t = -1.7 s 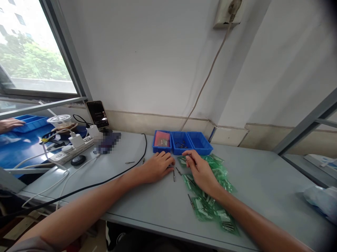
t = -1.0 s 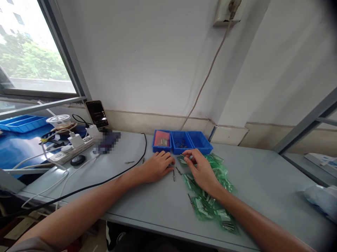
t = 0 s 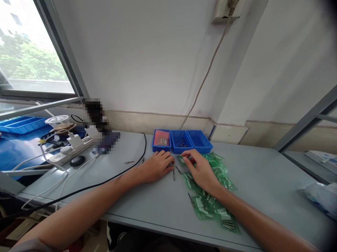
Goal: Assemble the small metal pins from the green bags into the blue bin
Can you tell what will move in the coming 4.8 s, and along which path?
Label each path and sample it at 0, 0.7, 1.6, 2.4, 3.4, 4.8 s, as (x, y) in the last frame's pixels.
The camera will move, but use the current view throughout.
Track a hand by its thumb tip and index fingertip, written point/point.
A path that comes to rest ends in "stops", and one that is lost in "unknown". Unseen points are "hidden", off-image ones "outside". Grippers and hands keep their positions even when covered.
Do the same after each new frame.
small metal pin: (179, 170) (179, 170) (179, 170) (188, 151) (185, 154) (183, 154)
small metal pin: (181, 155) (179, 160) (174, 169) stops
right hand: (186, 157)/(182, 157) (183, 160)/(179, 162) (179, 171)/(180, 172) (189, 152)/(188, 153) (186, 152)/(183, 160) (185, 155)/(183, 161)

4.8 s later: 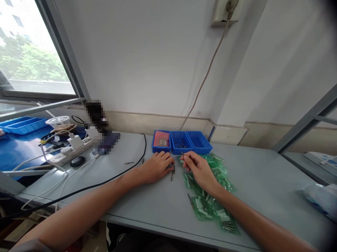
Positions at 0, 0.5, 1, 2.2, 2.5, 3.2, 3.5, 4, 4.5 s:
small metal pin: (183, 155) (181, 157) (179, 159) (180, 158) (180, 157) (180, 158) (180, 159) (178, 160) (178, 161)
right hand: (185, 156)/(183, 162) (183, 157)/(182, 164) (181, 160)/(181, 167) (182, 158)/(181, 164) (182, 158)/(181, 164) (182, 159)/(181, 164) (182, 158)/(181, 164) (181, 160)/(180, 166) (180, 161)/(180, 167)

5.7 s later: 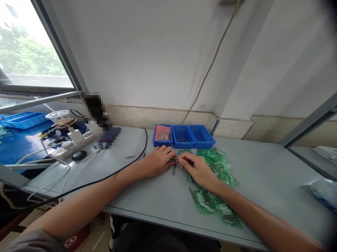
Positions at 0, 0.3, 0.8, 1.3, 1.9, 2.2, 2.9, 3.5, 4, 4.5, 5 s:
small metal pin: (177, 159) (178, 157) (179, 156) (179, 156) (178, 158) (178, 158) (176, 161) (181, 154) stops
right hand: (179, 158)/(181, 167) (180, 157)/(180, 162) (182, 156)/(181, 160) (181, 156)/(180, 160) (180, 158)/(179, 163) (180, 158)/(179, 163) (179, 160)/(178, 166) (182, 155)/(182, 159) stops

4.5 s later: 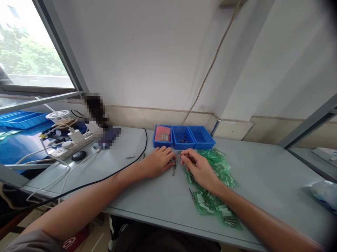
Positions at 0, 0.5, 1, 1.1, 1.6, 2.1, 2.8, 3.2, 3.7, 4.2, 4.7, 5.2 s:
small metal pin: (175, 165) (175, 165) (175, 165) (175, 165) (175, 165) (175, 165) (175, 165) (175, 165) (175, 165) (175, 163) (176, 163) (185, 150)
left hand: (174, 163)/(174, 160) (174, 164)/(174, 160) (174, 163)/(174, 160) (174, 163)/(174, 160) (174, 164)/(174, 159) (174, 164)/(174, 159) (175, 164)/(174, 160) (175, 163)/(174, 160) (172, 162)/(170, 158) (174, 160)/(172, 161) (173, 161)/(171, 159) (181, 180)/(175, 160)
right hand: (182, 156)/(181, 159) (182, 156)/(181, 159) (182, 156)/(181, 159) (182, 156)/(181, 159) (183, 156)/(183, 157) (184, 154)/(181, 156) (192, 148)/(187, 147) (189, 153)/(184, 141) (187, 153)/(184, 144) (179, 166)/(175, 164) (180, 164)/(179, 169) (188, 150)/(184, 150)

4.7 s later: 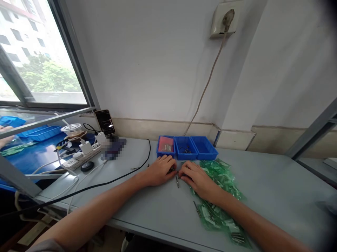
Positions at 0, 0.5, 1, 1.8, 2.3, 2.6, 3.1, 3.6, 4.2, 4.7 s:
small metal pin: (179, 174) (188, 161) (188, 159) (190, 157) (188, 161) (186, 161) (186, 160) (186, 161) (193, 154) (181, 170)
left hand: (176, 172)/(174, 171) (185, 192)/(179, 171) (180, 176)/(178, 173) (179, 176)/(178, 171) (179, 176)/(179, 172) (179, 176)/(178, 170) (178, 174)/(175, 167) (177, 173)/(173, 166) (179, 173)/(179, 170) (176, 170)/(179, 164)
right hand: (183, 176)/(182, 181) (190, 161)/(187, 161) (191, 159)/(188, 158) (190, 157)/(190, 164) (188, 160)/(190, 162) (186, 162)/(186, 163) (188, 160)/(187, 162) (187, 162)/(188, 165) (194, 152)/(194, 157) (184, 171)/(183, 173)

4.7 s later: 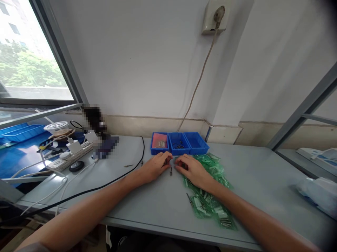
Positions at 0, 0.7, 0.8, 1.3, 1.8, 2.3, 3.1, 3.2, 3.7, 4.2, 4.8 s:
small metal pin: hidden (175, 165) (175, 165) (184, 154) (181, 154) (182, 150) (182, 151) (182, 151) (186, 149) (188, 148) (175, 166)
left hand: (169, 165)/(172, 159) (173, 169)/(174, 165) (172, 169)/(175, 165) (176, 172)/(174, 167) (178, 180)/(177, 167) (171, 167)/(175, 167) (175, 174)/(176, 168) (174, 172)/(175, 167) (175, 172)/(172, 161) (175, 169)/(165, 161) (173, 168)/(171, 166)
right hand: (177, 166)/(177, 167) (178, 167)/(178, 171) (179, 166)/(180, 170) (185, 151)/(189, 162) (184, 151)/(186, 160) (184, 150)/(186, 156) (185, 151)/(187, 156) (184, 151)/(187, 156) (188, 148)/(191, 156) (189, 147)/(193, 156) (178, 164)/(177, 167)

